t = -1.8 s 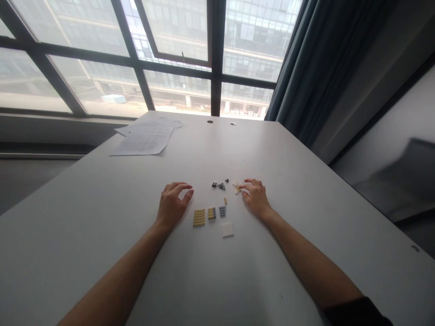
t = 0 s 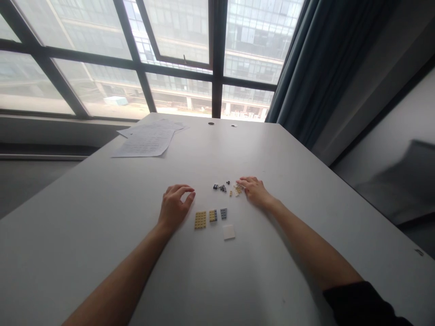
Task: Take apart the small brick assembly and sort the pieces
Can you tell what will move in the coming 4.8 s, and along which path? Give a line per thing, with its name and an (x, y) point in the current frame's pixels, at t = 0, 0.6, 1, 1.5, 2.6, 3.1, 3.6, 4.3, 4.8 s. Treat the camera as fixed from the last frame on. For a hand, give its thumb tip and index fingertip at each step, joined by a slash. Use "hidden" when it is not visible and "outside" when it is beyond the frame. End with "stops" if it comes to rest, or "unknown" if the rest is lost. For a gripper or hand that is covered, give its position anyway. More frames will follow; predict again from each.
narrow white brick: hidden hidden hidden hidden (234, 189) (231, 196) (228, 212) stops
left hand: (193, 192)/(193, 192) (193, 193)/(193, 192) (194, 193)/(194, 192) (193, 193)/(193, 193) (193, 193)/(194, 193) (197, 196)/(198, 194) (221, 232)/(225, 214) (221, 230)/(224, 215) (217, 220)/(220, 201)
right hand: (245, 188)/(236, 182) (243, 189)/(241, 184) (235, 188)/(229, 184) (243, 194)/(239, 188) (235, 189)/(233, 186) (232, 200)/(229, 196) (230, 218)/(228, 208) (229, 217)/(229, 210) (231, 211)/(231, 199)

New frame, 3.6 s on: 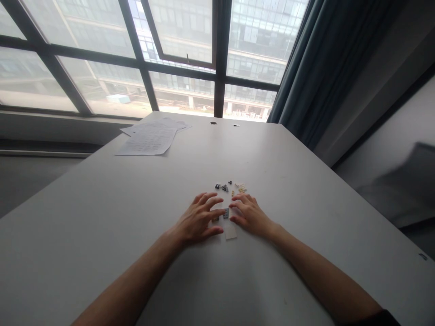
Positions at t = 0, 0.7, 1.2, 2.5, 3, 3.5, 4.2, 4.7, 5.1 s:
left hand: (223, 232)/(227, 214) (223, 229)/(226, 214) (219, 220)/(222, 200) (197, 193)/(200, 188) (197, 192)/(202, 190) (198, 192)/(202, 191) (204, 196)/(205, 196) (209, 196)/(209, 191) (216, 191)/(215, 191)
right hand: (232, 218)/(230, 208) (231, 217)/(231, 209) (233, 211)/(233, 199) (225, 193)/(220, 185) (224, 195)/(215, 190) (231, 192)/(226, 188) (253, 189)/(250, 185) (252, 191)/(249, 187) (252, 192)/(248, 188)

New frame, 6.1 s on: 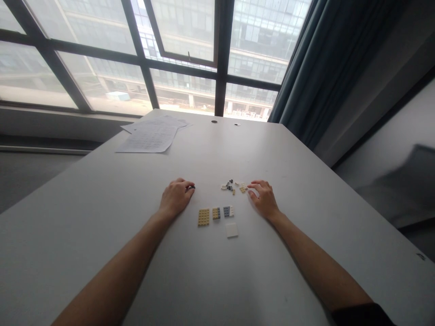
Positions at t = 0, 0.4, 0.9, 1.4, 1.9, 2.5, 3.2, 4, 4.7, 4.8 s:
black square brick: (190, 187) (215, 192) (225, 198) (226, 200) (228, 199) (219, 227) stops
small tan plate: (243, 190) (243, 190) (243, 190) (243, 190) (243, 190) (243, 190) (243, 190) (243, 189) (245, 188) (234, 199)
left hand: (193, 188)/(194, 186) (217, 194)/(217, 191) (226, 201)/(225, 198) (227, 202)/(225, 200) (228, 202)/(229, 200) (220, 230)/(220, 231) (218, 230)/(219, 228) (215, 223)/(215, 221) (199, 207)/(202, 203) (197, 206)/(201, 202)
right hand: (251, 191)/(248, 187) (236, 195)/(232, 192) (229, 200)/(228, 199) (228, 203)/(229, 201) (230, 203)/(228, 201) (238, 207)/(236, 207) (248, 201)/(245, 201) (245, 190)/(242, 188) (250, 186)/(242, 189) (236, 200)/(231, 201)

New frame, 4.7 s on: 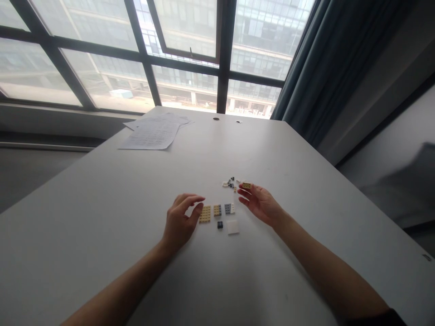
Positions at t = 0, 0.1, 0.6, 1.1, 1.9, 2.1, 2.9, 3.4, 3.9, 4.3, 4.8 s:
narrow tan brick: (235, 190) (235, 190) (235, 190) (235, 190) (235, 189) (235, 189) (221, 211) (212, 222) (205, 232) stops
small tan plate: (246, 186) (235, 197) (211, 230) (210, 231) (204, 234) stops
left hand: (200, 204)/(203, 201) (198, 203)/(202, 199) (197, 216)/(201, 213) (206, 238)/(211, 233) (205, 235)/(205, 235) (204, 235)/(206, 233) (205, 231)/(205, 224) (184, 228)/(190, 231) (192, 239)/(201, 239) (193, 239)/(202, 238) (193, 236)/(204, 232)
right hand: (251, 184)/(243, 187) (237, 198)/(232, 198) (211, 231)/(209, 223) (222, 227)/(221, 224) (236, 191)/(234, 187) (235, 191)/(234, 189) (222, 213)/(219, 209) (201, 236)/(200, 232) (209, 236)/(207, 234) (207, 234)/(207, 234) (208, 234)/(207, 230)

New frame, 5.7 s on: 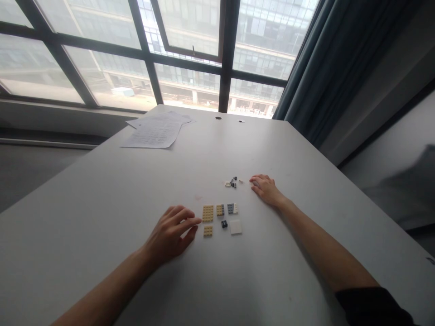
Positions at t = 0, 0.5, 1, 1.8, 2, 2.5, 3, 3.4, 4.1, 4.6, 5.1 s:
cream plate: (251, 183) (259, 184) (243, 205) (239, 208) stops
tiny cream brick: (241, 181) (241, 181) (241, 181) (241, 181) (241, 181) (241, 181) (241, 182) (245, 185) (242, 213) (241, 199) (237, 201)
right hand: (253, 186)/(250, 182) (264, 180)/(251, 185) (243, 207)/(242, 202) (239, 212)/(238, 204) (239, 213)/(238, 204) (246, 188)/(241, 179) (242, 182)/(240, 183) (247, 188)/(243, 184) (246, 213)/(244, 214) (245, 200)/(243, 201) (242, 200)/(238, 200)

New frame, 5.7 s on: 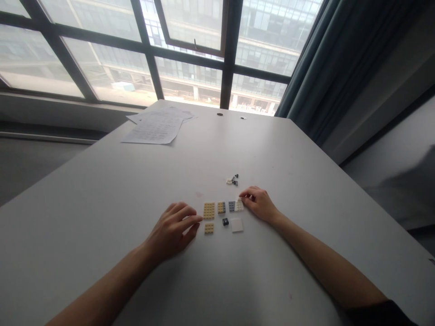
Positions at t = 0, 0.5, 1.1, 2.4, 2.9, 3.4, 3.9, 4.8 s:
small white brick: (229, 182) (229, 182) (231, 181) (232, 190) (231, 193) (241, 190) (238, 193) (237, 194)
left hand: (196, 223)/(202, 222) (196, 212)/(201, 209) (230, 182)/(231, 180) (232, 194)/(226, 191) (232, 193)/(222, 191) (228, 187)/(222, 189) stops
right hand: (244, 199)/(240, 199) (257, 198)/(252, 198) unknown

